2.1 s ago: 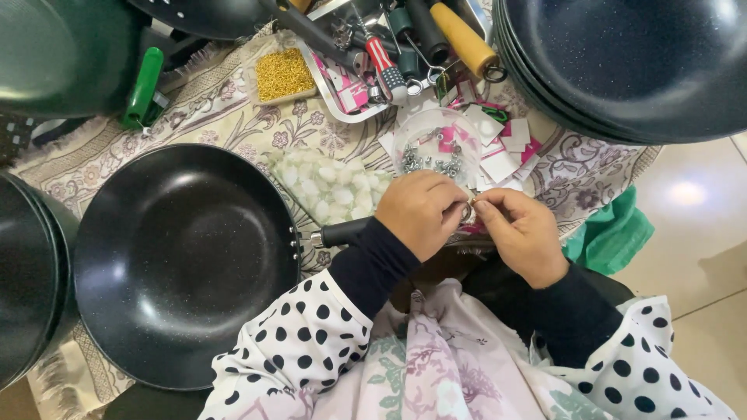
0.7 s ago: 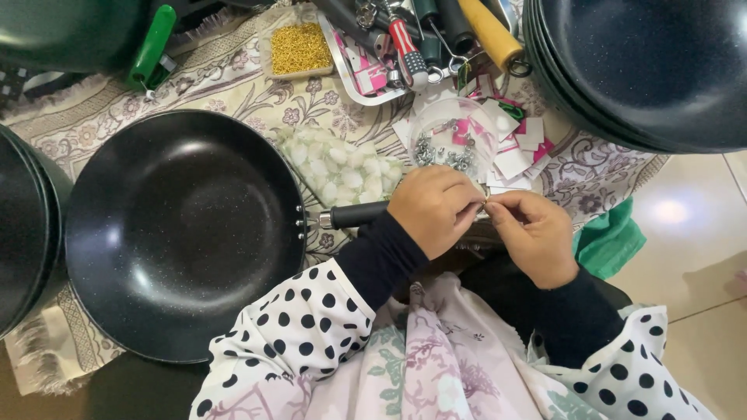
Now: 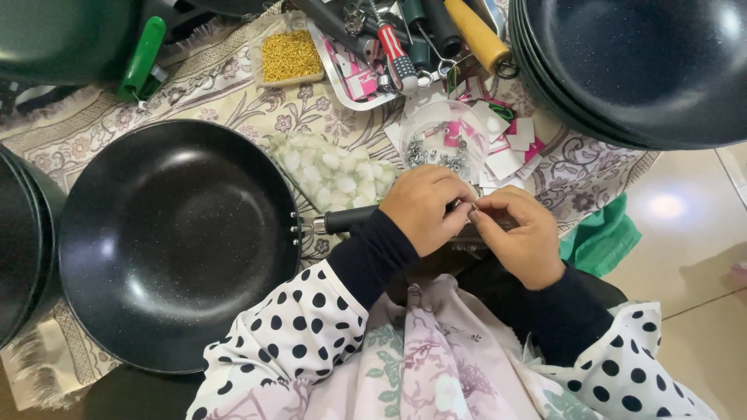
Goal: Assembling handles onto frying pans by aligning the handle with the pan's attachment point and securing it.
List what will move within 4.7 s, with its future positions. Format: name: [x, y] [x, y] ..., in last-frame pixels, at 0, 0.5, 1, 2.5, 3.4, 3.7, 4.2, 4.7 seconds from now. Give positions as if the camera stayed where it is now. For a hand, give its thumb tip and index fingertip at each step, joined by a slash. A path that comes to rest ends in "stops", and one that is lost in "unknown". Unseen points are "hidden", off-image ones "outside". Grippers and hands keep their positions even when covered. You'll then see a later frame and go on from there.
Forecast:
right hand: [474, 212]/[478, 202] [483, 202]/[483, 199] [487, 202]/[485, 202] [480, 206]/[483, 203] stops

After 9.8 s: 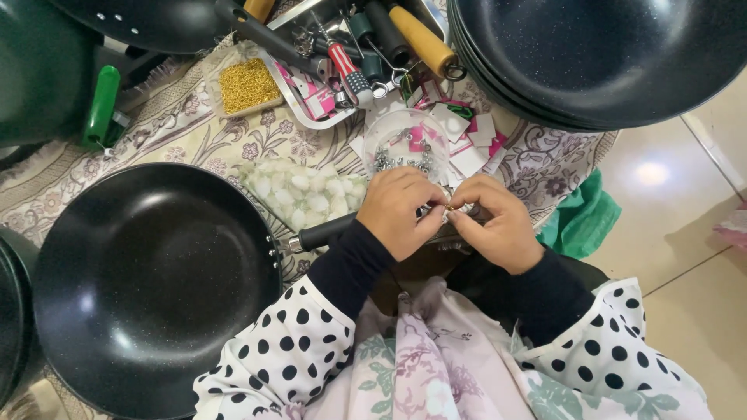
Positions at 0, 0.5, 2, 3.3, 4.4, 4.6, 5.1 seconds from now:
pink and white tag with small metal clasp: [447, 212] [439, 211] [436, 219] [429, 209] [431, 205] [435, 201] [437, 214]
left hand: [441, 205]/[440, 202] [430, 202]/[431, 199] [434, 207]/[428, 202] [425, 207]/[427, 190] [422, 203]/[426, 195] [426, 209]/[426, 194] [412, 243]/[410, 216]
right hand: [450, 211]/[453, 206] [447, 213]/[448, 218] [441, 224]/[446, 222] [432, 217]/[433, 211] [433, 207]/[432, 203] [445, 201]/[443, 193] [450, 201]/[447, 195]

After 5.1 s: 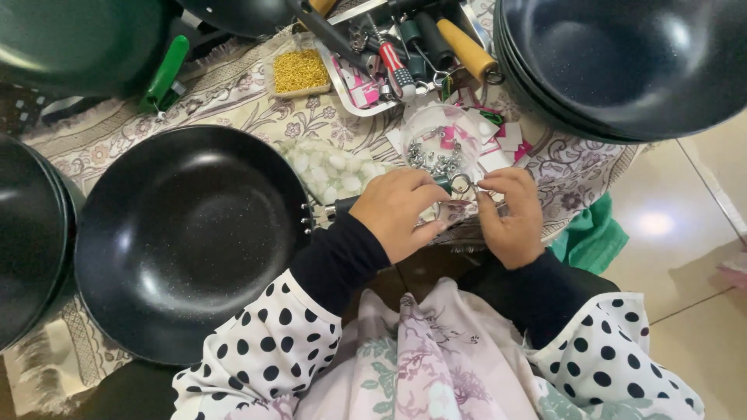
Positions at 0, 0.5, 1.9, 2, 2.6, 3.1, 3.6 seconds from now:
black frying pan with dark green handle: [194, 246] [194, 246] [194, 246] [192, 243] [215, 243] [209, 228] [205, 226]
pink and white tag with small metal clasp: [462, 208] hidden hidden hidden hidden [417, 100] [417, 100]
left hand: [444, 222]/[445, 197] [358, 275]/[358, 247] [204, 290]/[202, 275] [169, 283]/[163, 270] [158, 288]/[146, 265] [185, 303]/[177, 285] [255, 327]/[254, 301]
right hand: [482, 189]/[481, 182] [388, 245]/[384, 242] [329, 201]/[330, 192] [338, 219]/[334, 196] [351, 213]/[356, 203] [346, 123]/[325, 137] [334, 121]/[310, 120]

